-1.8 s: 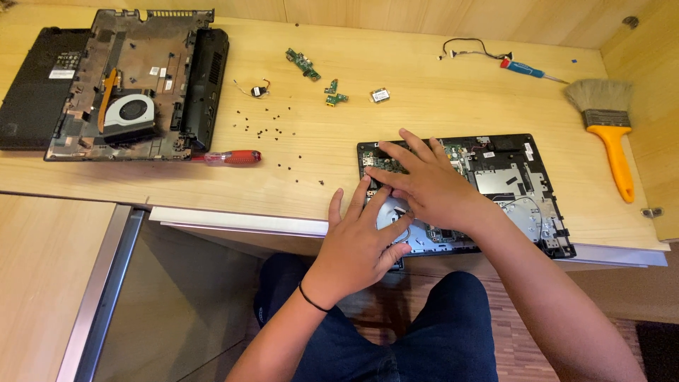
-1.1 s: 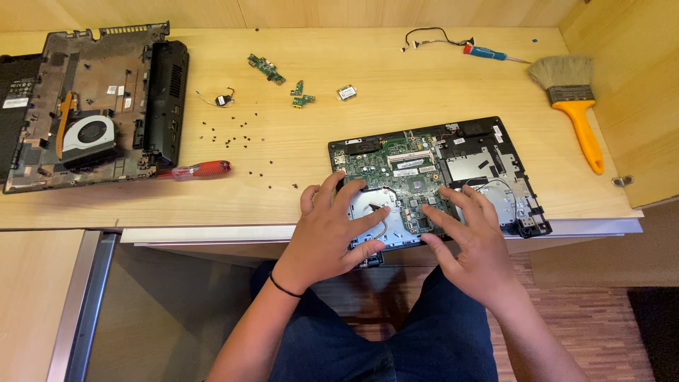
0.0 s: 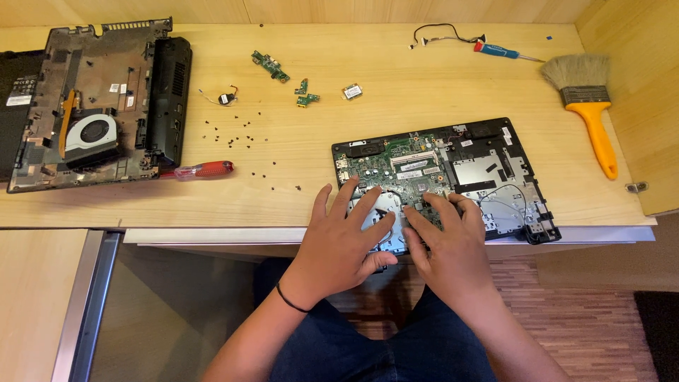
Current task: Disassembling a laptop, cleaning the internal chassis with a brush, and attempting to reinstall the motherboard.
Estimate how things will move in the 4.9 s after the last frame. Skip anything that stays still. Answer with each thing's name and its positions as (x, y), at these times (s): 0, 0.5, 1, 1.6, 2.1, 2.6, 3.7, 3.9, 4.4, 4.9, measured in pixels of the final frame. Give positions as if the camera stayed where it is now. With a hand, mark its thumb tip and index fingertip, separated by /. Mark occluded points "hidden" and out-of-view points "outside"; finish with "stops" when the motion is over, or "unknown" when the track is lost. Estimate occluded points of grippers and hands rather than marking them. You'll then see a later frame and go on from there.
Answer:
left hand: (400, 260)/(392, 220) (397, 256)/(394, 218) (397, 250)/(400, 217) (396, 249)/(397, 220) (394, 247)/(396, 217) (416, 170)/(424, 156) (421, 164)/(432, 145) stops
right hand: (410, 228)/(406, 210) (448, 223)/(441, 207) (439, 237)/(431, 230) (477, 217)/(464, 210) (447, 146)/(446, 141) (447, 146)/(448, 145) (446, 144)/(447, 145) (446, 146)/(446, 143) (441, 145)/(444, 146) (448, 149)/(450, 146)

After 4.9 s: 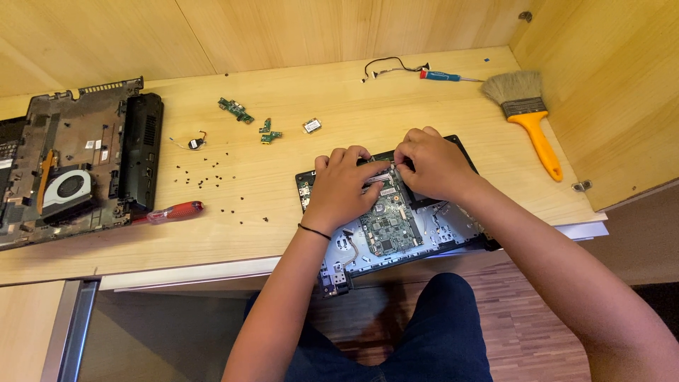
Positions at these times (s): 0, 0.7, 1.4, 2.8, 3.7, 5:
small white-labelled wireless card: (312, 125) (312, 125) (312, 125) (336, 194) (319, 236) (328, 231)
left hand: (377, 186)/(385, 169) (378, 188)/(384, 170) (372, 183)/(377, 163) (333, 189)/(337, 186) (313, 236)/(314, 223) (327, 243)/(326, 224)
right hand: (401, 169)/(403, 166) (398, 169)/(400, 167) (409, 194)/(400, 176) (504, 191)/(496, 182) (517, 186)/(511, 179) (524, 189)/(515, 183)

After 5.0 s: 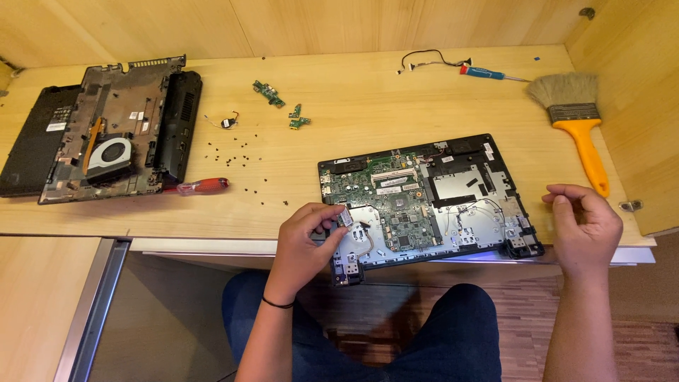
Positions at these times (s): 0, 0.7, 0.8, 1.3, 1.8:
small white-labelled wireless card: (346, 216) (353, 221) (353, 220) (328, 159) (352, 125)
left hand: (344, 228)/(344, 209) (350, 231)/(353, 213) (349, 230)/(351, 211) (327, 173)/(323, 153) (350, 133)/(344, 117)

